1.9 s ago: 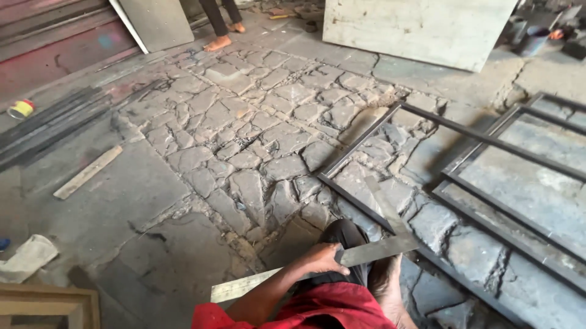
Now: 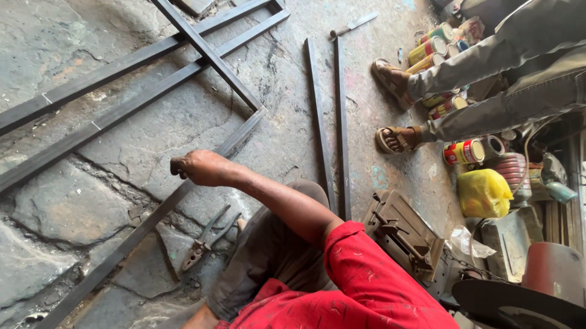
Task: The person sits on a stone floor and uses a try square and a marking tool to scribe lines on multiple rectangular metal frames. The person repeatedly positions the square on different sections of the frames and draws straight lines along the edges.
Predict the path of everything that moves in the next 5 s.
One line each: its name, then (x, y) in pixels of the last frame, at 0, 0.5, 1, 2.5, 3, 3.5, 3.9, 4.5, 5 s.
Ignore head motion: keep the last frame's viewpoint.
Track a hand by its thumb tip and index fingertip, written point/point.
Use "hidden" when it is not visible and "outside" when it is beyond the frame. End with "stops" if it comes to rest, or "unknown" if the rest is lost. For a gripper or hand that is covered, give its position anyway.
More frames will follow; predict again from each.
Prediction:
steel try square: hidden hidden hidden (174, 182) (176, 192) (176, 192) (171, 199) (176, 192) (177, 192)
small marking tool: (176, 166) (174, 168) (173, 173) hidden hidden hidden hidden (182, 199) (183, 206)
right hand: (183, 170)/(173, 171) (176, 176)/(171, 173) (171, 183)/(170, 179) (211, 162)/(202, 142) (217, 160)/(209, 140) (216, 159)/(209, 141) (213, 158)/(210, 143) (186, 201)/(177, 198) (182, 207)/(195, 204)

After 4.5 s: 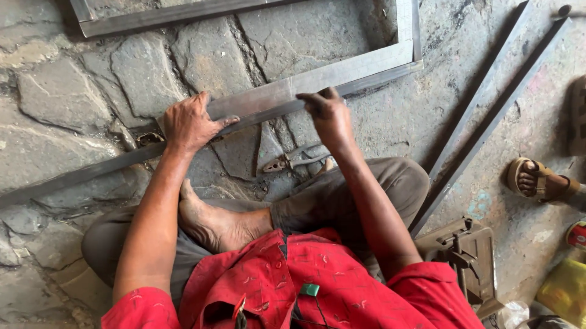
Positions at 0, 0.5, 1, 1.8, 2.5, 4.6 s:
steel try square: (298, 87) (299, 87) (299, 88) (298, 86) (298, 86) (258, 93)
small marking tool: (307, 99) (296, 104) (298, 105) (297, 105) (304, 107) (297, 76)
left hand: (240, 123)/(206, 106) (241, 124)/(208, 105) (242, 125)/(209, 107) (240, 124)/(205, 109) (240, 124)/(205, 110) (216, 119)/(222, 87)
right hand: (308, 103)/(303, 95) (296, 104)/(306, 108) (295, 106)/(307, 110) (296, 105)/(306, 109) (305, 103)/(312, 109) (297, 79)/(303, 76)

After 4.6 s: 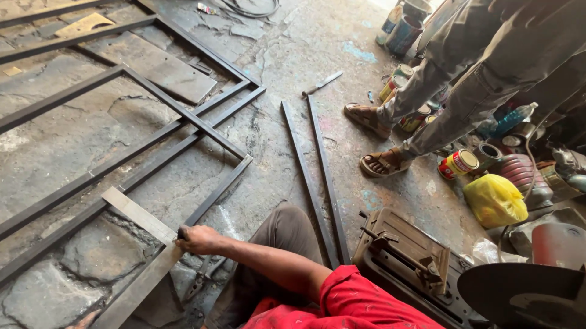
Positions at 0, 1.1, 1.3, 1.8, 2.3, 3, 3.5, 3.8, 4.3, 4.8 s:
steel try square: (156, 271) (150, 287) (147, 291) (125, 321) (131, 316) stops
small marking tool: (179, 238) (300, 109) (262, 142) (169, 223) (171, 236) (173, 250) (174, 252) (174, 246) (185, 241) (177, 253)
left hand: (126, 319)/(120, 289) outside/(91, 313) outside/(99, 320) outside outside outside outside outside stops
right hand: (177, 240)/(185, 234) (328, 101)/(323, 88) (297, 110)/(293, 108) (170, 222)/(171, 222) (171, 234)/(173, 233) (174, 247)/(174, 247) (178, 248)/(183, 252) (177, 244)/(179, 246) (184, 244)/(189, 244) (176, 250)/(181, 248)

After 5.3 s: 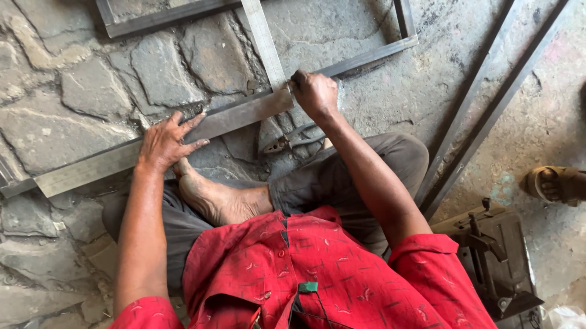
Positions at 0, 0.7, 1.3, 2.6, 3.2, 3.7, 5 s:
steel try square: (231, 119) (208, 113) (202, 107) (157, 106) (166, 131) (172, 122) (187, 99)
rectangular metal frame: (233, 104) (247, 109) (224, 116) (270, 90) (299, 58) (291, 56) (323, 26)
small marking tool: (290, 83) (299, 88) (286, 97) (304, 45) (274, 77) (241, 68) (281, 45)
left hand: (207, 145)/(203, 113) (196, 137)/(167, 112) (192, 131)/(160, 111) (156, 130)/(111, 112) (162, 159)/(130, 141) (120, 137)/(99, 126) (241, 86)/(211, 69)
right hand: (293, 78)/(297, 80) (304, 96)/(302, 87) (287, 97)/(274, 91) (305, 78)/(299, 50) (271, 86)/(268, 70) (233, 81)/(238, 70) (275, 56)/(276, 38)

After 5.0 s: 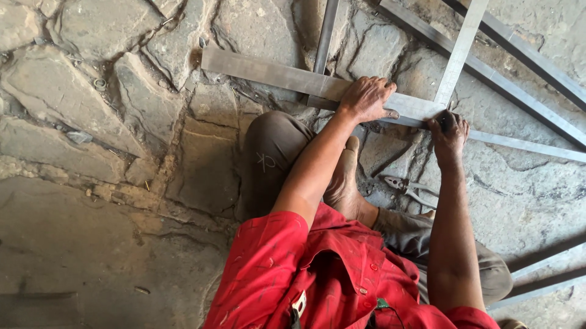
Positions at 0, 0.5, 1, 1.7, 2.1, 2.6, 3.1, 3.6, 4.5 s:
steel try square: (348, 91) (348, 88) (321, 83) (367, 89) (359, 100) stops
rectangular metal frame: (494, 139) (500, 140) (472, 128) (493, 130) stops
small marking tool: (441, 121) (444, 120) (426, 131) (433, 111) (443, 103) (442, 97) (432, 101) (413, 99) (404, 99)
left hand: (397, 120)/(386, 91) (400, 117)/(387, 89) (373, 110)/(363, 83) (364, 106)/(346, 77) (338, 113)/(361, 85) (337, 113)/(362, 89) (337, 116)/(365, 90) (334, 114)/(363, 89) (334, 110)/(362, 86)
right hand: (431, 123)/(440, 114) (433, 121)/(443, 110) (425, 130)/(427, 123) (433, 113)/(429, 112) (449, 106)/(444, 104) (446, 99)/(444, 98) (435, 101)/(431, 102) (411, 102)/(409, 103) (404, 96)/(402, 100)

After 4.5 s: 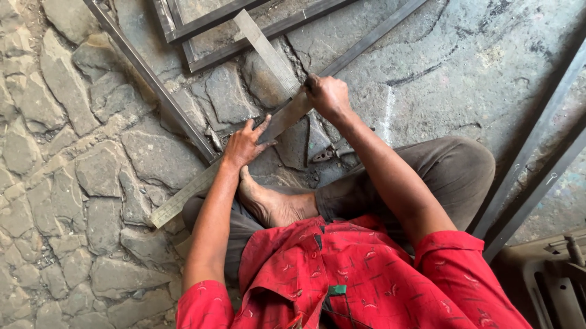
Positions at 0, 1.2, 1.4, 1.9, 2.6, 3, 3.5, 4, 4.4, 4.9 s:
steel try square: (277, 124) (190, 132) (154, 153) (140, 180) stops
rectangular metal frame: (348, 57) (350, 54) (341, 55) (323, 54) (309, 59) (287, 97) (238, 139) (105, 130) (153, 94) (221, 51)
small marking tool: (309, 83) (322, 79) (308, 103) (290, 112) (296, 108) hidden hidden hidden (324, 113) (369, 77)
left hand: (274, 146)/(271, 114) (209, 141)/(187, 124) (177, 153)/(150, 146) (189, 134)/(183, 136) (178, 127)/(181, 131) (140, 229)/(143, 234) (192, 293)/(198, 294) (249, 202)/(273, 196) (171, 180)/(134, 176) (192, 177)/(204, 178)
right hand: (304, 83)/(310, 85) (318, 77)/(317, 81) (301, 90)/(303, 100) (282, 118)/(285, 118) (287, 107)/(291, 113) (250, 175)/(252, 172) (249, 202)/(246, 191) (298, 123)/(288, 149) (335, 91)/(327, 111) (399, 60)/(374, 65)

